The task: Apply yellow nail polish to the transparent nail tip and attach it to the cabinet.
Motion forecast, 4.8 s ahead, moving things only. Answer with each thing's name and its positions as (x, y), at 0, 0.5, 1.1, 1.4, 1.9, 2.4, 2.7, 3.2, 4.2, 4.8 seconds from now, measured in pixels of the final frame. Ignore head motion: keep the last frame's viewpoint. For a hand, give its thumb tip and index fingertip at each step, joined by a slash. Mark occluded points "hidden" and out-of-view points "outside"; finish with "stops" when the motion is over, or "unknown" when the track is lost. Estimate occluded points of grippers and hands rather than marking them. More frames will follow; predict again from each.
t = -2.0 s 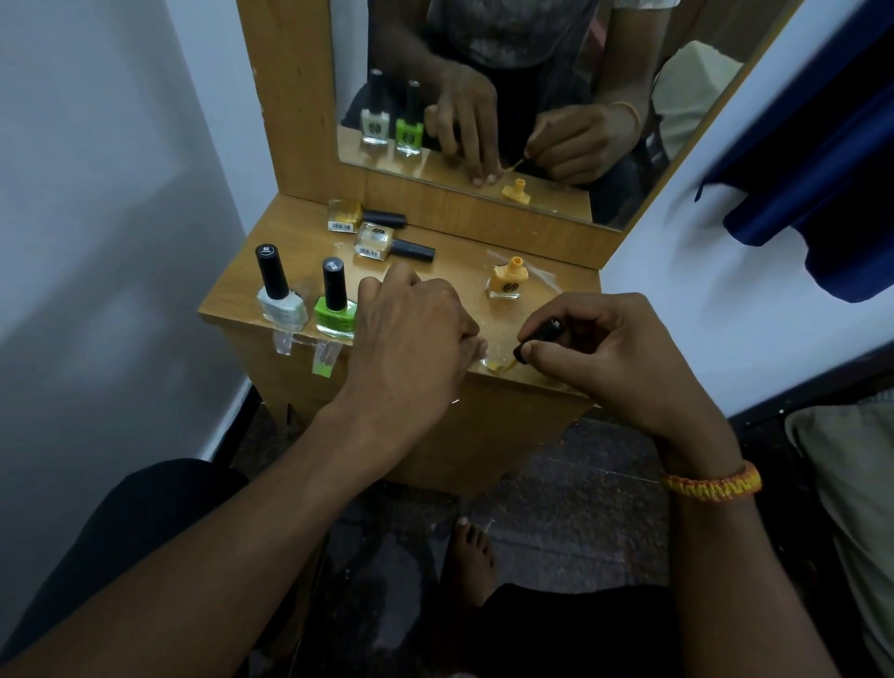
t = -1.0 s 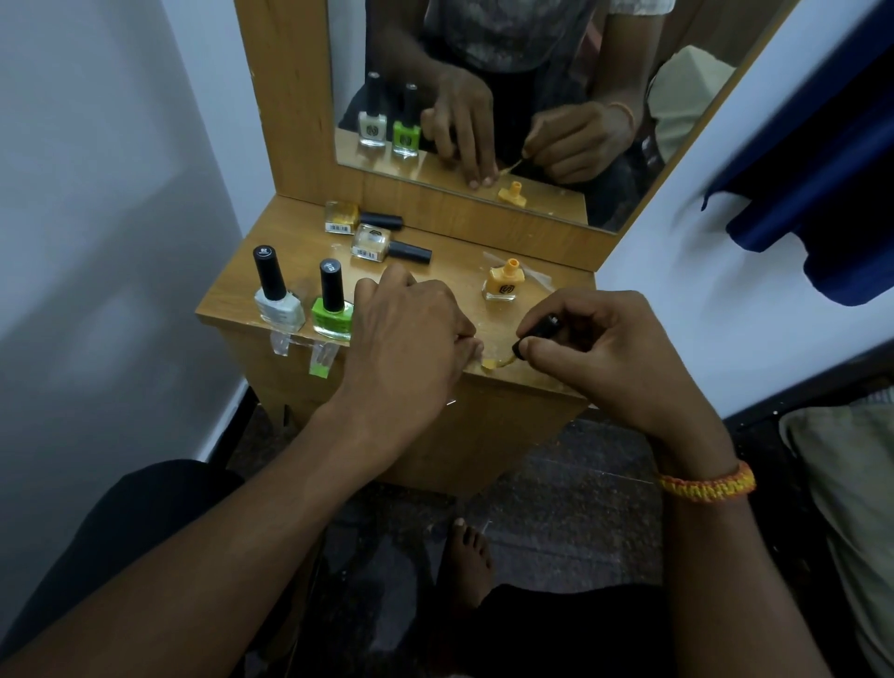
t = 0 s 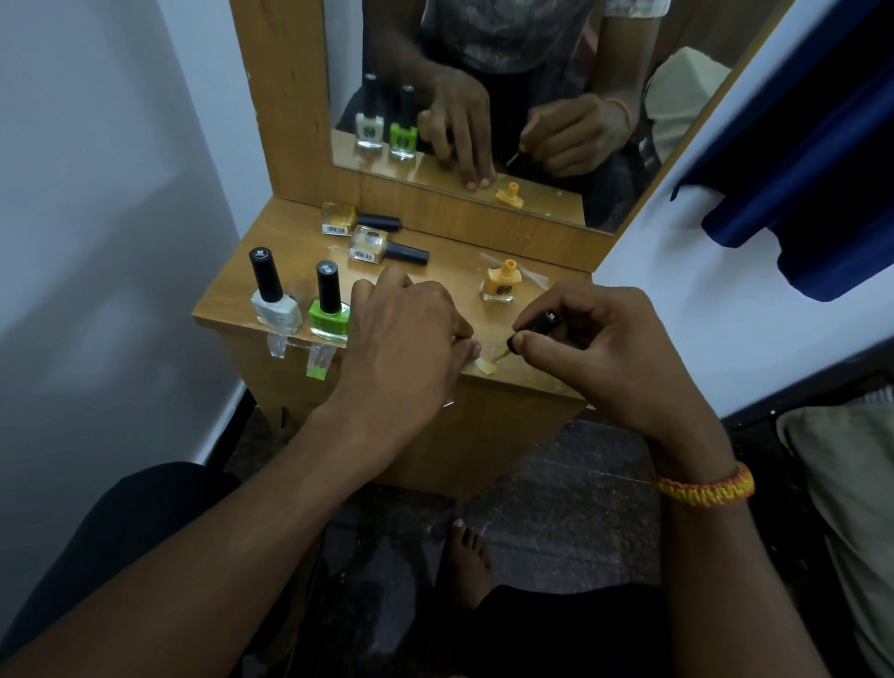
black polish cap with brush: (532, 331) (521, 348) (515, 345) (521, 338) (532, 337) (519, 340) (519, 340) (556, 320) (541, 232) (520, 246)
left hand: (488, 327)/(474, 315) (482, 324)/(472, 316) (483, 324)/(473, 315) (484, 325)/(476, 315) (484, 325)/(472, 318) (484, 324)/(474, 316) (483, 323)/(471, 314) (482, 322)/(477, 317) (513, 278)/(495, 230) (503, 279)/(505, 245)
right hand: (518, 339)/(519, 334) (507, 359)/(509, 358) (501, 356)/(501, 354) (506, 349)/(508, 347) (515, 344)/(516, 342) (502, 353)/(505, 351) (502, 351)/(505, 350) (538, 327)/(538, 326) (538, 226)/(530, 231) (509, 253)/(513, 256)

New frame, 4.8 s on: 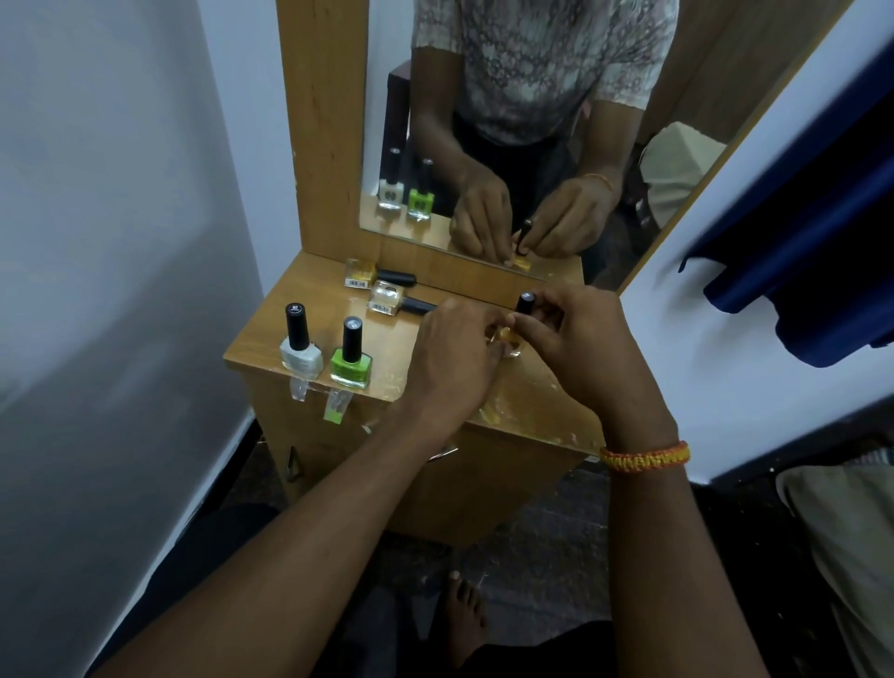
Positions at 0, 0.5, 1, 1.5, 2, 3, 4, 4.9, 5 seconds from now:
yellow nail polish bottle: (508, 340) (513, 345) (515, 348) (522, 348) (532, 326) (513, 330) (516, 339) (519, 330) (514, 329)
black polish cap with brush: (524, 308) (533, 314) (529, 314) (537, 318) (565, 294) (543, 297) (547, 304) stops
left hand: (508, 336)/(511, 305) (509, 339)/(513, 306) (507, 343)/(514, 315) (525, 343)/(526, 326) (535, 332)/(544, 303) (522, 334)/(525, 301) (523, 336)/(526, 307) (525, 344)/(525, 303) (525, 342)/(520, 302)
right hand: (514, 313)/(518, 315) (518, 325)/(514, 324) (511, 317)/(522, 323) (521, 330)/(520, 310) (540, 303)/(558, 325) (532, 317)/(522, 306) (525, 316)/(527, 319) (542, 310)/(533, 308) (536, 307)/(531, 304)

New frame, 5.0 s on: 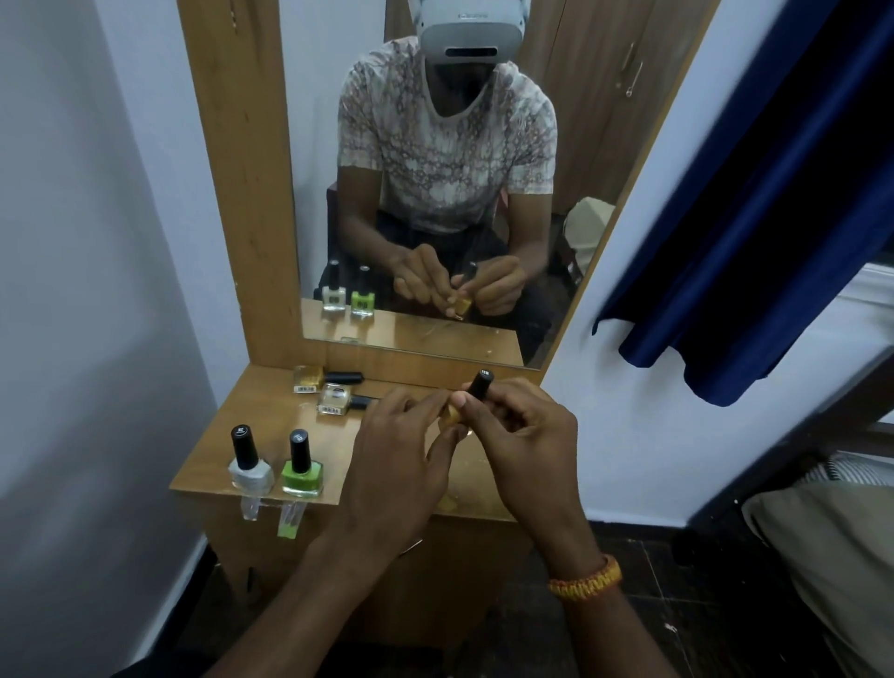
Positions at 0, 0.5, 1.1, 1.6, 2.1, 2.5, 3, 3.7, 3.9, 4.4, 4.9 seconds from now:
yellow nail polish bottle: (453, 417) (448, 431) (479, 438) (455, 479) (409, 498) (393, 499) (390, 489) (353, 485) stops
black polish cap with brush: (479, 386) (475, 397) (498, 399) (463, 433) (430, 461) (403, 470) (388, 455) (357, 450) (353, 447) (355, 445) (362, 451)
yellow-painted clear nail tip: (438, 501) (438, 501) (436, 500) (389, 534) (382, 534) (378, 537) (368, 545) (326, 523) stops
left hand: (463, 429)/(455, 391) (455, 441)/(451, 413) (432, 465)/(431, 460) (403, 491)/(417, 489) (370, 487)/(398, 468) (367, 510)/(390, 447) (366, 502)/(392, 429) (272, 382)/(318, 359) (228, 370)/(279, 347) (269, 484)/(282, 523) (308, 550)/(331, 556)
right hand: (466, 397)/(463, 393) (468, 417)/(459, 413) (488, 418)/(485, 410) (457, 458)/(453, 452) (418, 484)/(421, 470) (396, 493)/(391, 463) (374, 507)/(381, 469) (341, 500)/(348, 459) (335, 497)/(343, 459) (358, 491)/(351, 455) (363, 496)/(361, 464)

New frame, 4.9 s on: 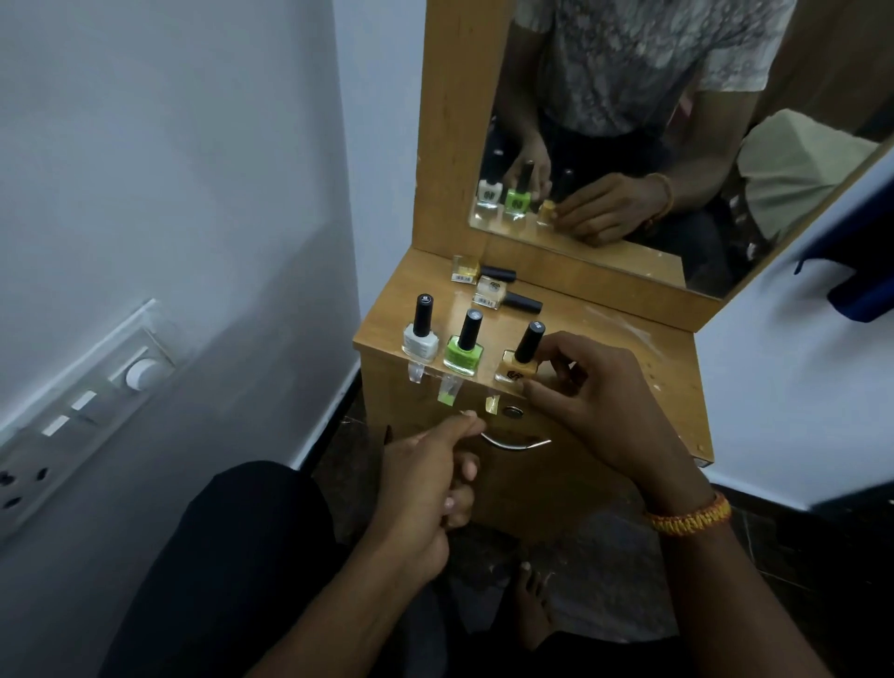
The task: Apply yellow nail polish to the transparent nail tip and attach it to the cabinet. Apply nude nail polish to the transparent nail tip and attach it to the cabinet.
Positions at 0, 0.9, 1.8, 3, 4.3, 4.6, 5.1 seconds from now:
transparent nail tip: (620, 326) (620, 326) hidden (658, 352) (614, 376) (596, 369) (605, 369)
left hand: (469, 417)/(485, 428) (482, 404)/(493, 405) (551, 474)/(570, 498) (669, 388)/(678, 375) (609, 398)/(624, 359) (591, 396)/(600, 348) (592, 396)/(605, 342)
right hand: (525, 382)/(524, 354) (514, 380)/(516, 348) (585, 341)/(573, 316) (664, 328)/(653, 326) (617, 367)/(600, 355) (600, 377)/(590, 348) (663, 370)/(625, 340)

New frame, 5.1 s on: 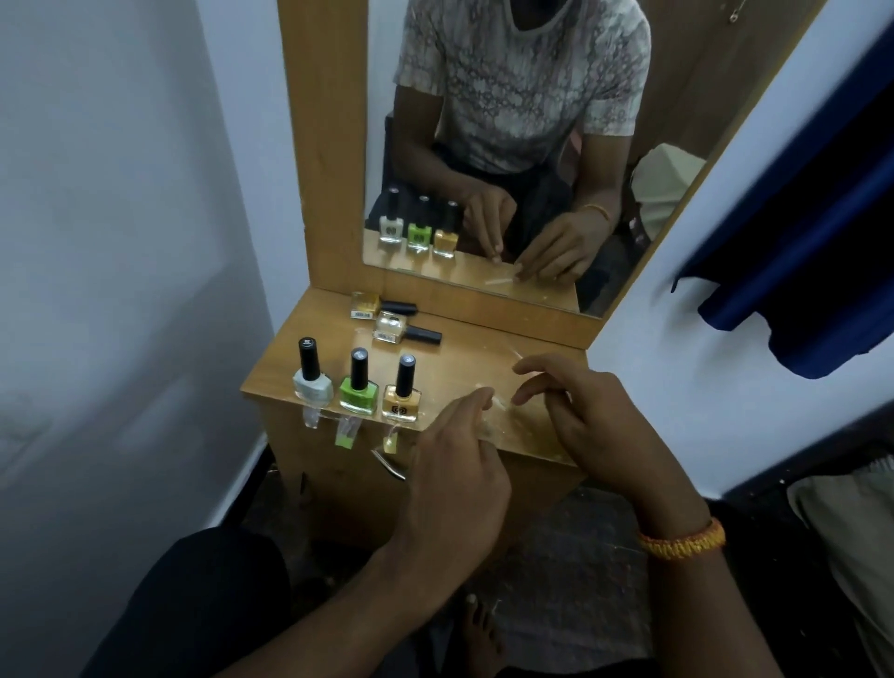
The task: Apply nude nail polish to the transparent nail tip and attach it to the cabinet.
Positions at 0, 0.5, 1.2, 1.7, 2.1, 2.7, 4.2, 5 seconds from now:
transparent nail tip: (492, 397) (482, 398) (509, 413) stops
nude nail polish bottle: (393, 328) (390, 327) (554, 360) (550, 410) (533, 405) (526, 383) (490, 418) (422, 427)
left hand: (483, 424)/(491, 370) (500, 433)/(512, 403) (536, 412)/(502, 351) (553, 417)/(550, 389) (525, 395)/(546, 414) (512, 385)/(529, 387) (485, 351)/(523, 349) (456, 307)/(369, 332)
right hand: (551, 391)/(514, 365) (416, 320)/(411, 311) (591, 339)/(575, 358) (582, 344)/(564, 411) (581, 343)/(572, 416) (529, 374)/(497, 385) (495, 404)/(466, 449) (420, 435)/(403, 466)

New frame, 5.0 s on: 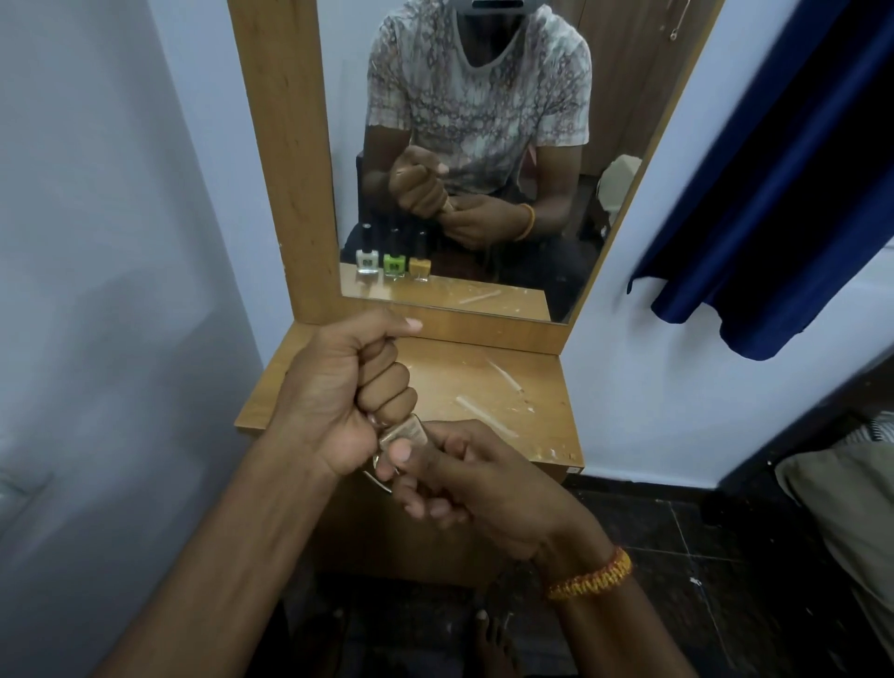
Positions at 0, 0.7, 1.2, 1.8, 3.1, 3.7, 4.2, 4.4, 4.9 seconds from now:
nude nail polish bottle: (401, 439) (368, 462) (371, 475) (362, 475) (351, 462) (345, 449) (363, 455) (358, 454) (371, 439)
left hand: (419, 326)/(342, 356) (359, 362)/(307, 385) (362, 365)/(335, 393) (356, 356)/(292, 391) (330, 352)/(271, 384) (339, 334)/(267, 373) (350, 326)/(287, 377) (348, 328)/(285, 374) (351, 322)/(290, 366)
right hand: (398, 445)/(387, 477) (351, 475)/(366, 484) (361, 484)/(360, 474) (365, 479)/(352, 498) (342, 479)/(354, 447) (344, 471)/(335, 464) (382, 434)/(352, 456) (373, 446)/(365, 445) (387, 419)/(347, 447)

